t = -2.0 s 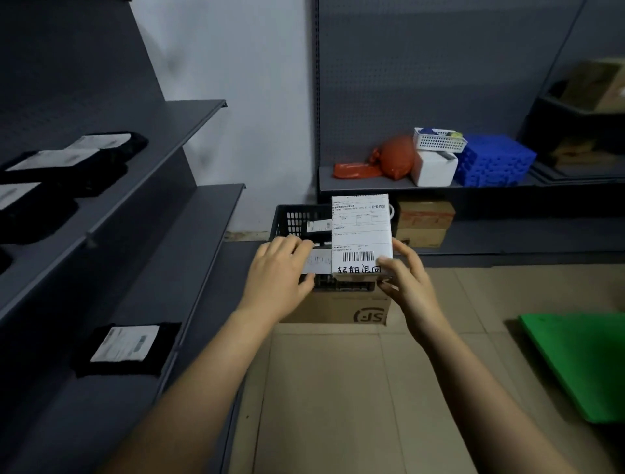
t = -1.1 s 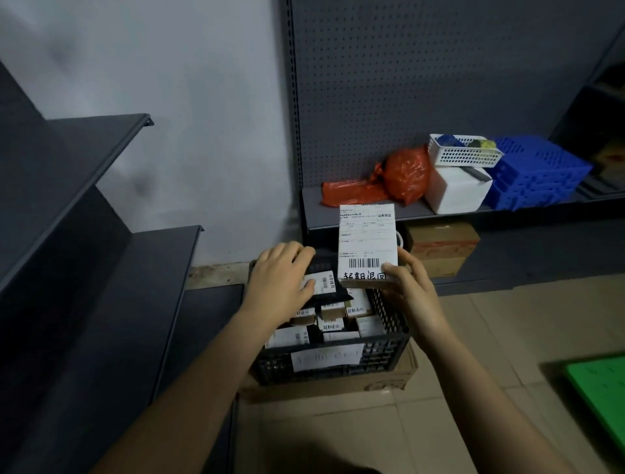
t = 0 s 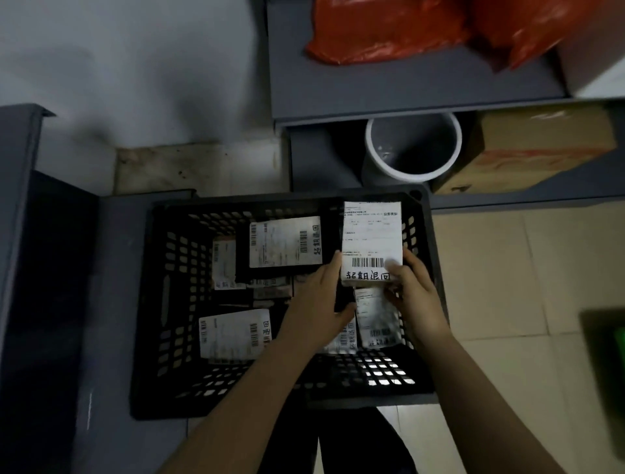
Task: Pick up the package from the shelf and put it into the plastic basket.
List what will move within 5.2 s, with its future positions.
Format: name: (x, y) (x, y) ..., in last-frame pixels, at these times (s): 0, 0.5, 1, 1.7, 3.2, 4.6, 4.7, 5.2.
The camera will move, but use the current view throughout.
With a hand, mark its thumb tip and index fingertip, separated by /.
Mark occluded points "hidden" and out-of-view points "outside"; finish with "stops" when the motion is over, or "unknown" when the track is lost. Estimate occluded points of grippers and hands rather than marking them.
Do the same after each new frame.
left hand: (358, 300)/(338, 245) (354, 298)/(349, 255) (342, 306)/(345, 266) (305, 313)/(305, 274) unknown
right hand: (387, 266)/(392, 247) (380, 264)/(387, 248) (370, 280)/(365, 248) (340, 280)/(327, 250) unknown

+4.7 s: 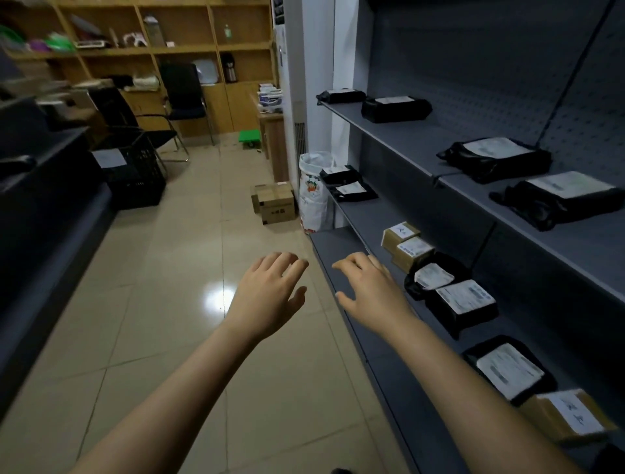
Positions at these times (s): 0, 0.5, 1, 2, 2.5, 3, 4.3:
small cardboard box with white label and handwritten side note: (398, 236) (398, 236) (398, 236) (398, 236) (398, 236) (395, 235) (376, 219)
left hand: (298, 293)/(299, 269) (301, 215)/(301, 196) (300, 181)/(303, 173) (353, 211)/(362, 204) (371, 230)/(382, 224) (374, 233)/(386, 222) (361, 221)/(369, 208)
right hand: (339, 289)/(334, 262) (330, 212)/(326, 197) (320, 187)/(324, 176) (364, 224)/(374, 220) (385, 239)/(398, 232) (381, 241)/(397, 236) (367, 225)/(380, 219)

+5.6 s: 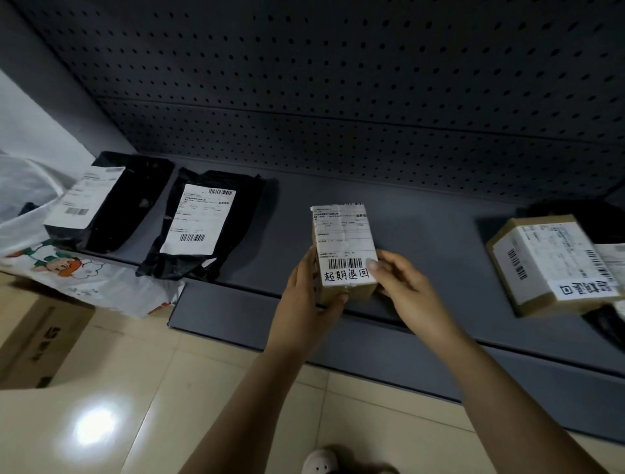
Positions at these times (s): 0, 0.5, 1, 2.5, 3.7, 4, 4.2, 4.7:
small cardboard box with white label and handwritten side note: (344, 251) (379, 268) hidden hidden hidden hidden hidden hidden
left hand: (344, 297)/(314, 244) (370, 333)/(340, 262) unknown
right hand: (367, 265)/(365, 250) (404, 303)/(412, 281) unknown

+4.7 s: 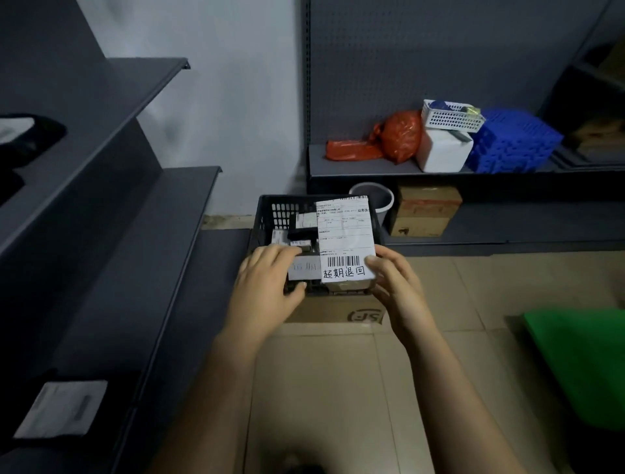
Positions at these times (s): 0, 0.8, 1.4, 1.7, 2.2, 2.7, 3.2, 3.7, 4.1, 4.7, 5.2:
small cardboard box with white label and handwritten side note: (346, 242) (317, 150) (285, 172) (280, 203) (279, 213) (278, 220) (279, 218) (279, 218) hidden hidden hidden
left hand: (299, 284)/(296, 253) (294, 173)/(289, 158) (286, 187)/(274, 170) (282, 218)/(269, 204) (282, 232)/(272, 213) (281, 240)/(275, 225) (270, 224)/(270, 216) (239, 239)/(230, 239) (226, 347)/(205, 349) outside unknown
right hand: (368, 258)/(368, 247) (330, 155)/(329, 154) (294, 179)/(295, 183) (286, 209)/(286, 215) (286, 224)/(286, 221) (287, 231)/(285, 228) (285, 214)/(282, 214) (250, 223)/(245, 226) (208, 314)/(194, 323) outside unknown

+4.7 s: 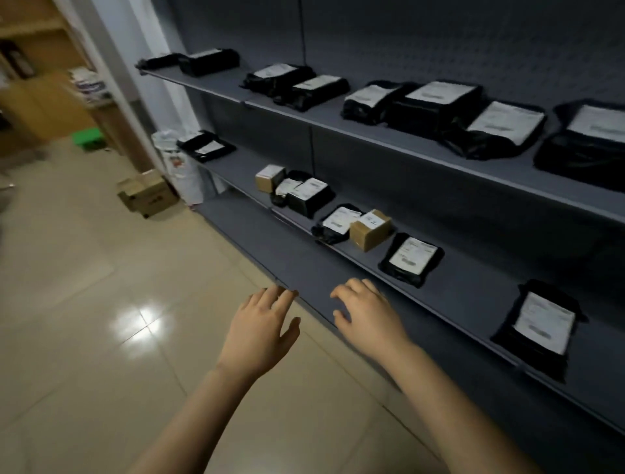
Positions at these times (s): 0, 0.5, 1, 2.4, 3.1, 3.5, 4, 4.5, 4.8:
brown cardboard box with wraparound white label: (270, 178) (270, 178) (270, 178) (270, 178) (270, 178) (260, 173) (254, 168) (245, 178) (240, 180)
left hand: (297, 322)/(295, 296) (232, 228)/(226, 210) (198, 194)/(192, 182) (218, 161)/(224, 154) (255, 181)/(260, 170) (245, 178)/(251, 171) (238, 168)/(245, 164) (237, 172)/(245, 166) (233, 171)/(243, 167)
right hand: (335, 304)/(330, 291) (254, 210)/(248, 199) (220, 184)/(215, 177) (239, 160)/(246, 156) (264, 186)/(275, 179) (251, 183)/(259, 178) (246, 179)/(252, 176) (244, 178)/(256, 170) (236, 181)/(253, 175)

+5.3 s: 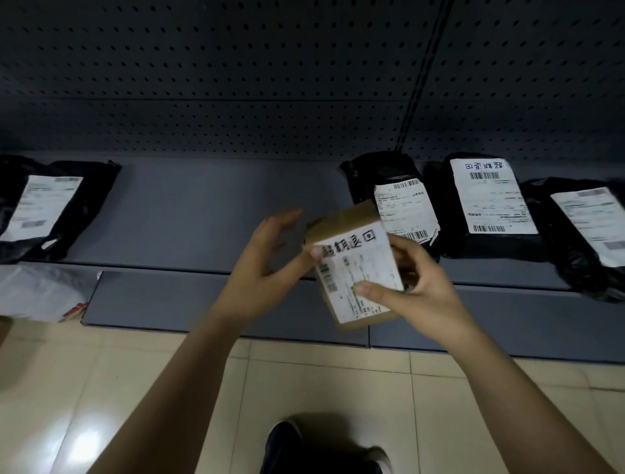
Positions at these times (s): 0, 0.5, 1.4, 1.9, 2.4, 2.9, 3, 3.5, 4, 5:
brown cardboard box with wraparound white label: (355, 266) (367, 249) (523, 300) hidden hidden hidden hidden hidden hidden hidden
left hand: (317, 251)/(308, 213) (338, 275)/(331, 238) (426, 387)/(397, 266) unknown
right hand: (357, 294)/(376, 238) (380, 272)/(383, 238) (575, 435)/(571, 310) unknown

